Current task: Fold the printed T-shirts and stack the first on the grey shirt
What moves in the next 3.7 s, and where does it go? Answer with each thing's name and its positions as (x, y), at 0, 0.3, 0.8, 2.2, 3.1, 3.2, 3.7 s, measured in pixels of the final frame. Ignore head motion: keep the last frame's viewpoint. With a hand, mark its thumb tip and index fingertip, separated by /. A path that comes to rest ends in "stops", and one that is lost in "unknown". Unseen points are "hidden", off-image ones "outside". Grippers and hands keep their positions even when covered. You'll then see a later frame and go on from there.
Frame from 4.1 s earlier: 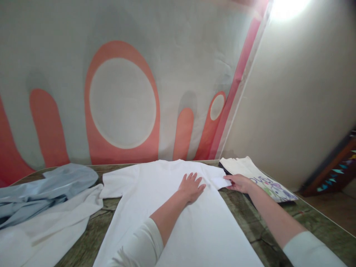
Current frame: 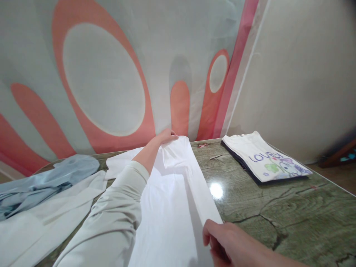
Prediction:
white T-shirt: (167, 194) (165, 194) (165, 194) (163, 201) stops
left hand: (178, 139)/(176, 139) (173, 142)/(171, 142) (172, 146)/(168, 146) (159, 156)/(161, 148) (174, 170)/(184, 165) (174, 170)/(183, 165) (169, 176)/(181, 168)
right hand: (219, 261)/(205, 247) (202, 264)/(190, 252) (194, 261)/(184, 251) (189, 167)/(185, 160) (194, 164)/(188, 162) stops

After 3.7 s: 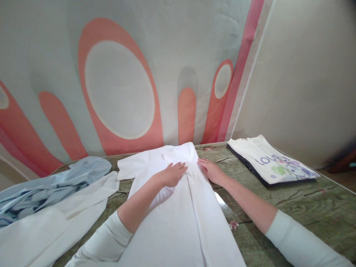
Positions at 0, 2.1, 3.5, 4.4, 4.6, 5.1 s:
white T-shirt: (174, 200) (174, 201) (173, 198) (173, 192) (176, 191) (177, 189)
left hand: (178, 177)/(190, 169) (184, 176)/(192, 168) (177, 170)/(183, 164) (194, 177)/(194, 166) (198, 178)/(199, 169) (206, 179)/(204, 167)
right hand: (202, 166)/(196, 164) (206, 167)/(200, 164) (192, 178)/(188, 179) (193, 178)/(196, 166) (197, 179)/(201, 168) (204, 165)/(200, 159)

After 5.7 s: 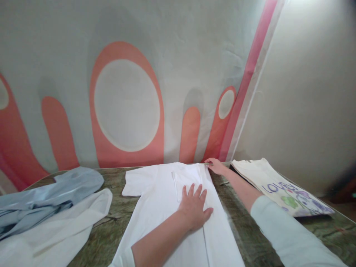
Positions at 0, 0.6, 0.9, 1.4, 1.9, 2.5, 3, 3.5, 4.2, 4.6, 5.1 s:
right hand: (209, 165)/(204, 162) (201, 166)/(202, 167) (200, 162)/(202, 165) (202, 160)/(203, 161) (201, 178)/(199, 172) (212, 170)/(208, 164) (211, 173)/(207, 168) (206, 175)/(204, 171) (211, 167)/(203, 162) unknown

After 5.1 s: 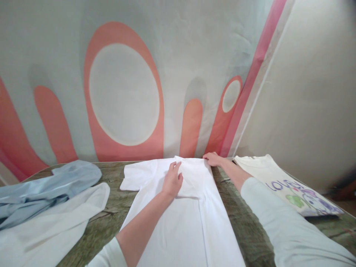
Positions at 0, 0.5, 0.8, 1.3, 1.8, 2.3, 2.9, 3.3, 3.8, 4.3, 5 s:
white T-shirt: (178, 209) (179, 209) (178, 209) (179, 213) stops
left hand: (180, 174)/(182, 163) (178, 176)/(179, 167) (178, 177)/(179, 167) (178, 178)/(175, 165) (192, 186)/(192, 177) (187, 183)/(184, 173) (175, 171)/(168, 164) (172, 171)/(170, 163) (170, 171)/(169, 164) (190, 180)/(192, 173) (194, 190)/(192, 183)
right hand: (210, 162)/(205, 163) (205, 162)/(204, 161) (211, 158)/(210, 156) (198, 172)/(201, 164) (198, 177)/(200, 168) (204, 183)/(205, 173) stops

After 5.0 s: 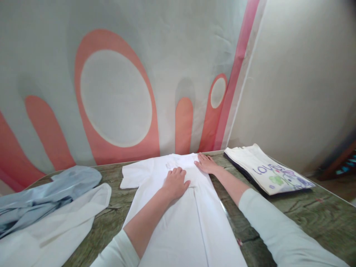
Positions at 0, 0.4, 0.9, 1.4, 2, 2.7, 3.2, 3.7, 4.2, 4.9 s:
white T-shirt: (176, 205) (177, 204) (179, 205) (178, 205) (178, 207) (178, 207) (179, 206) (179, 209) (180, 211) (179, 214)
left hand: (189, 181)/(187, 175) (185, 175)/(184, 176) (166, 164)/(171, 160) (166, 164)/(169, 162) (173, 167)/(170, 160) (194, 182)/(191, 173) (199, 166)/(200, 163) (183, 168)/(179, 162) (196, 180)/(196, 171) (182, 184)/(182, 174)
right hand: (195, 162)/(198, 156) (190, 164)/(190, 158) (186, 168)/(188, 160) (186, 167)/(187, 160) (186, 167)/(187, 160) (193, 164)/(190, 158) (189, 162)/(189, 158) (197, 165)/(193, 161) (197, 165)/(193, 160) (199, 168)/(196, 164)

